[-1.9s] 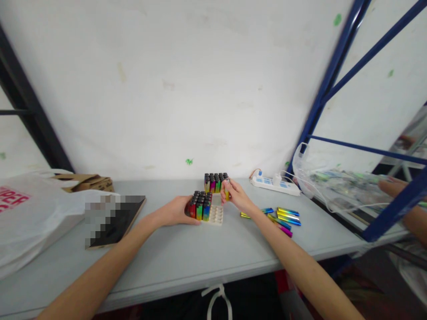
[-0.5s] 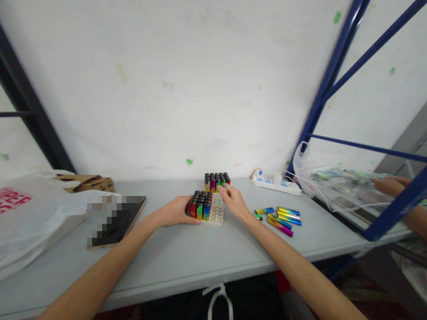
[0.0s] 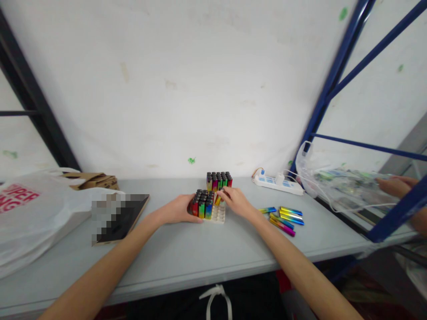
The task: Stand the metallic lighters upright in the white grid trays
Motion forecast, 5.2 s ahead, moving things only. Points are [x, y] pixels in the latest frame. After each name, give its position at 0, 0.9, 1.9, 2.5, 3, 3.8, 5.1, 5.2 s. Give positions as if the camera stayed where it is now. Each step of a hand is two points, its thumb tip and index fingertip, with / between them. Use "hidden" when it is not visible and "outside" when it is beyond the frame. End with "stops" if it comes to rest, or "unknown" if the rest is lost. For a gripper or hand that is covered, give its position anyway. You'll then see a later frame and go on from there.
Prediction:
green and gold metallic lighter: [249, 211] [246, 208] [231, 189] [229, 192] [226, 189] [218, 202] stops
blue and gold metallic lighter: [268, 210] [268, 210] [268, 210] [268, 210] [268, 210] [268, 210] [250, 192] [246, 188]
right hand: [217, 192]/[224, 199] [248, 211]/[249, 209] [228, 182]/[232, 196] [227, 185]/[231, 198] [228, 181]/[221, 191] [216, 198]/[219, 194] [250, 195]/[249, 193] [243, 187]/[244, 186]

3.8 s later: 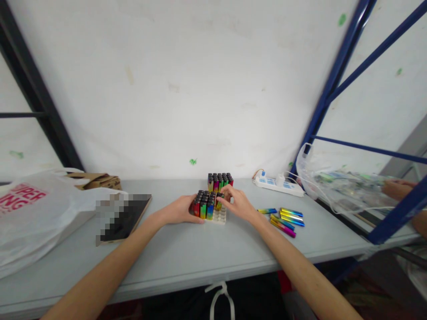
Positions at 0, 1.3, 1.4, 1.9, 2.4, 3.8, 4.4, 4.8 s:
blue and gold metallic lighter: [268, 211] [251, 193] [247, 189] [228, 186] [232, 192] [217, 207] stops
right hand: [218, 199]/[220, 195] [251, 197]/[250, 194] [244, 188]/[244, 187] [225, 183]/[222, 186] [225, 190]/[232, 199] [215, 202]/[216, 199] [221, 194]/[220, 195] [231, 191]/[229, 192]

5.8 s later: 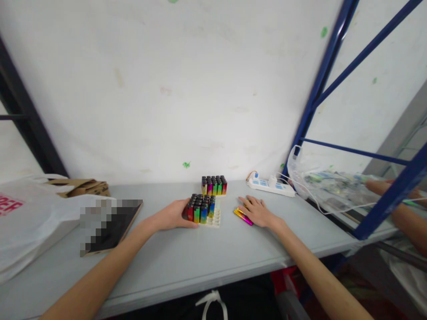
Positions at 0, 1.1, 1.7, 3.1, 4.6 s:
blue and gold metallic lighter: hidden [228, 189] [228, 194] [211, 213] [211, 212]
silver and gold metallic lighter: [284, 217] [284, 217] [284, 217] [284, 217] [255, 209]
right hand: [241, 206]/[240, 198] [226, 181]/[223, 188] [221, 192]/[226, 202] [209, 214]/[216, 212] [251, 206]/[253, 207]

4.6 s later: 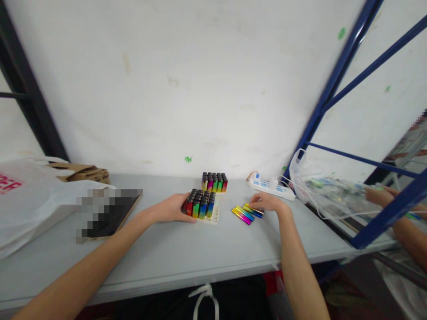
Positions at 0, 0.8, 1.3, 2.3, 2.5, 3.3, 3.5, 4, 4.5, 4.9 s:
silver and gold metallic lighter: [254, 208] [246, 189] [235, 188] [231, 187] [231, 187] [213, 212] [210, 212] [211, 212] [211, 212] [208, 212]
right hand: [249, 205]/[251, 206] [244, 191]/[245, 190] [233, 181]/[230, 189] [226, 184]/[233, 195] [226, 186]/[233, 196] [213, 206]/[215, 203] [210, 207]/[213, 202] [210, 209]/[212, 203] [210, 212]/[208, 199] [234, 193]/[231, 192]

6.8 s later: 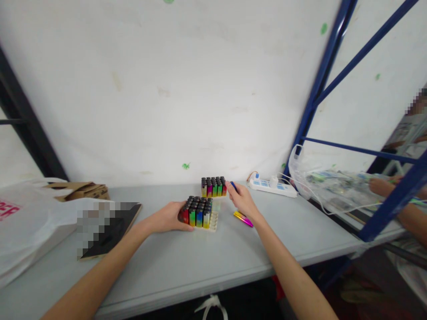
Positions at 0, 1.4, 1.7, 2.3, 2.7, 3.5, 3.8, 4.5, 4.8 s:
teal and gold metallic lighter: [249, 216] [249, 216] [249, 216] [249, 216] [243, 201] [234, 186] [234, 190] [232, 190] [223, 201]

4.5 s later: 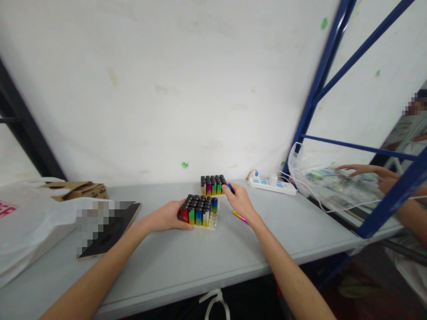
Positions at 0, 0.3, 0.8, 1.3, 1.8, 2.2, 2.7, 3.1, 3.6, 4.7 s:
teal and gold metallic lighter: [231, 188] [222, 200] [215, 208] [214, 209] [214, 209] [214, 209] [214, 209] [214, 209] [214, 209] hidden
magenta and gold metallic lighter: [241, 217] [241, 217] [241, 217] [241, 217] [238, 199] [236, 188] [230, 187] [228, 190] [228, 190] [213, 210]
right hand: [223, 186]/[227, 196] [219, 194]/[221, 199] [215, 205]/[216, 201] [221, 204]/[221, 197] [235, 200]/[235, 201] [232, 177]/[231, 188] [221, 185]/[228, 197] [220, 188]/[228, 200] [220, 188]/[226, 198] [213, 210]/[214, 202]

